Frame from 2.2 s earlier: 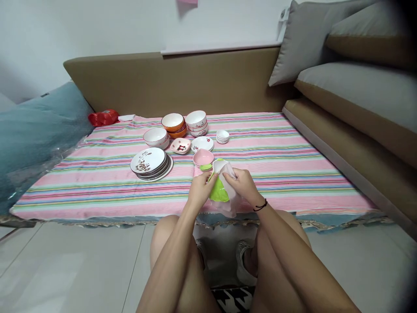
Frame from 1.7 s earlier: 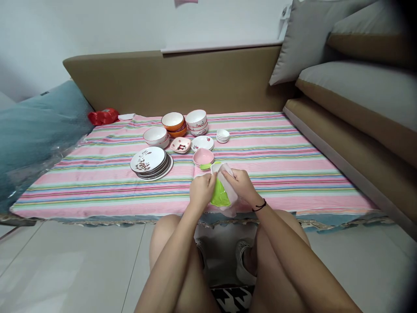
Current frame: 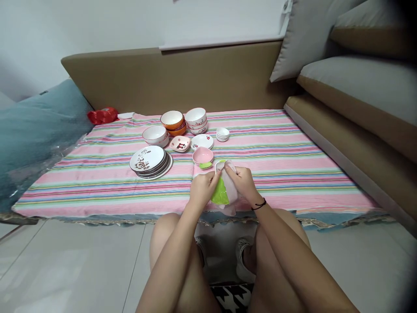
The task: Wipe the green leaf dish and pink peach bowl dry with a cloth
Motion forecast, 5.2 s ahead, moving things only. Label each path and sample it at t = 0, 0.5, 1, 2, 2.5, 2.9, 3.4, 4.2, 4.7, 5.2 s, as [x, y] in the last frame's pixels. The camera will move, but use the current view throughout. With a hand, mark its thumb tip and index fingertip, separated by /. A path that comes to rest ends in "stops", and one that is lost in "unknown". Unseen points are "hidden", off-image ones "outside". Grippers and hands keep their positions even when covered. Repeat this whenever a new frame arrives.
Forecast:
green leaf-shaped dish: [220, 185] [212, 176] [226, 186] [212, 174] [215, 168] [215, 163] [216, 166] [217, 159] [211, 156] [216, 159]
left hand: [220, 172]/[214, 186] [206, 167]/[204, 181] [226, 176]/[221, 187] [207, 167]/[208, 165] [218, 178]/[208, 158] [212, 171]/[206, 157] [210, 166]/[208, 158] [220, 173]/[211, 161] [216, 169]/[202, 154] [218, 170]/[209, 157]
right hand: [226, 166]/[236, 179] [223, 172]/[230, 178] [228, 167]/[236, 177] [228, 167]/[235, 176] [226, 169]/[231, 169] [230, 168]/[231, 167] [227, 168]/[240, 177] [226, 169]/[231, 173] [229, 168]/[232, 168] [226, 169]/[230, 172]

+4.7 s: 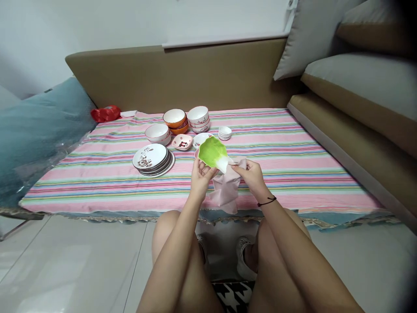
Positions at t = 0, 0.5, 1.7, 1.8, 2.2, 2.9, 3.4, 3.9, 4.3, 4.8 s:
green leaf-shaped dish: [214, 154] [219, 157] [223, 167] [223, 165] [225, 164] [222, 167] [222, 167] [217, 175] [219, 172] [222, 161]
left hand: [219, 167]/[205, 152] [221, 168]/[212, 155] [218, 167]/[216, 157] [218, 166]/[215, 156] [218, 166]/[217, 154] [217, 167]/[219, 158] [214, 165]/[218, 158] [212, 167]/[217, 168] [213, 164]/[216, 162] [213, 167]/[210, 164]
right hand: [232, 166]/[234, 166] [229, 167]/[233, 171] [229, 163]/[231, 169] [227, 164]/[228, 169] [226, 167]/[229, 170] [225, 170]/[226, 169] [225, 170]/[226, 171] [230, 168]/[231, 172] [228, 169]/[229, 173] [236, 162]/[235, 169]

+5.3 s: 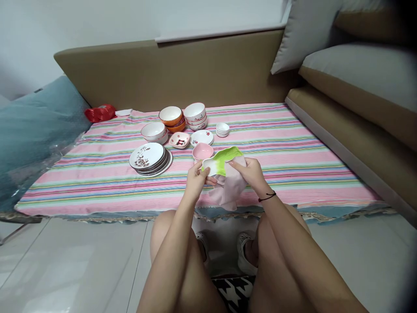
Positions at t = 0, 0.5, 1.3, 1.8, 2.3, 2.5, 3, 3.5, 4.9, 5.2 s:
left hand: [212, 168]/[212, 163] [209, 167]/[207, 161] [211, 166]/[210, 161] [214, 167]/[214, 163] [212, 163]/[211, 163] [222, 170]/[208, 154] [219, 167]/[215, 158] [216, 162]/[210, 154] [215, 164]/[211, 154] [211, 163]/[208, 153]
right hand: [230, 162]/[233, 166] [237, 160]/[239, 162] [236, 158]/[238, 160] [241, 154]/[245, 165] unknown

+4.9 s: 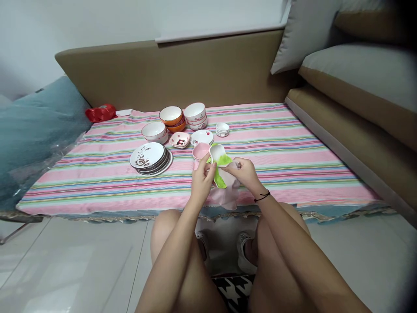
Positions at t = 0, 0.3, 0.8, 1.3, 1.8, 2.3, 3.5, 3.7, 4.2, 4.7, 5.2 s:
green leaf-shaped dish: [220, 164] [217, 165] [221, 168] [223, 172] [225, 178] [225, 183] [212, 166] [225, 173] [223, 170] stops
pale pink cloth: [227, 184] [227, 184] [227, 185] [231, 184] [233, 180] [235, 178] [225, 185] [228, 182] [234, 176] [232, 180] [232, 186]
left hand: [215, 164]/[211, 154] [211, 162]/[208, 153] [216, 165]/[213, 154] [219, 167]/[219, 158] [223, 169]/[225, 161] [223, 169]/[223, 163] [200, 161]/[202, 155] [213, 164]/[216, 156] [208, 162]/[210, 154] [208, 162]/[211, 154] [212, 161]/[213, 152]
right hand: [222, 167]/[235, 170] [225, 165]/[230, 171] [226, 163]/[230, 169] [225, 164]/[232, 169] [230, 159]/[233, 166] [231, 157]/[235, 167] [228, 158]/[219, 156] unknown

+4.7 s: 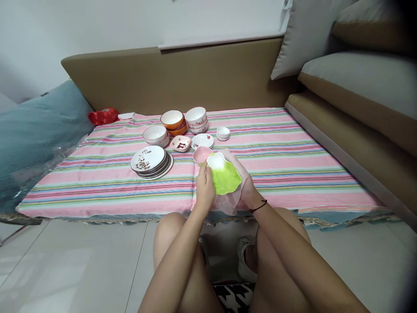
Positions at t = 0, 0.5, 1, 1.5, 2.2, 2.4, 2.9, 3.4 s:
green leaf-shaped dish: [223, 175] [225, 172] [220, 169] [224, 169] [222, 173] [227, 179] [232, 191] [233, 194]
pale pink cloth: [233, 185] [233, 190] [229, 191] [236, 187] [235, 185] [239, 176] [235, 166] [229, 169]
left hand: [209, 166]/[212, 158] [213, 165]/[215, 156] [206, 164]/[205, 155] [209, 163]/[208, 154] [211, 164]/[212, 158] [217, 167]/[220, 162] [227, 175]/[233, 171] [227, 176]/[233, 175]
right hand: [230, 159]/[217, 158] [232, 161]/[223, 157] [228, 168]/[224, 156] [244, 156]/[225, 158] [233, 160]/[221, 158] [237, 161]/[227, 161] [244, 154]/[224, 161] [240, 156]/[238, 169]

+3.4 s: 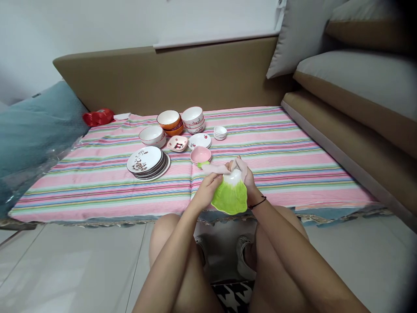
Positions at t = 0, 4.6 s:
green leaf-shaped dish: [230, 193] [213, 164]
pale pink cloth: [225, 169] [227, 183]
left hand: [224, 176]/[230, 175] [209, 167]/[199, 164]
right hand: [236, 155]/[234, 168] [226, 159]/[212, 159]

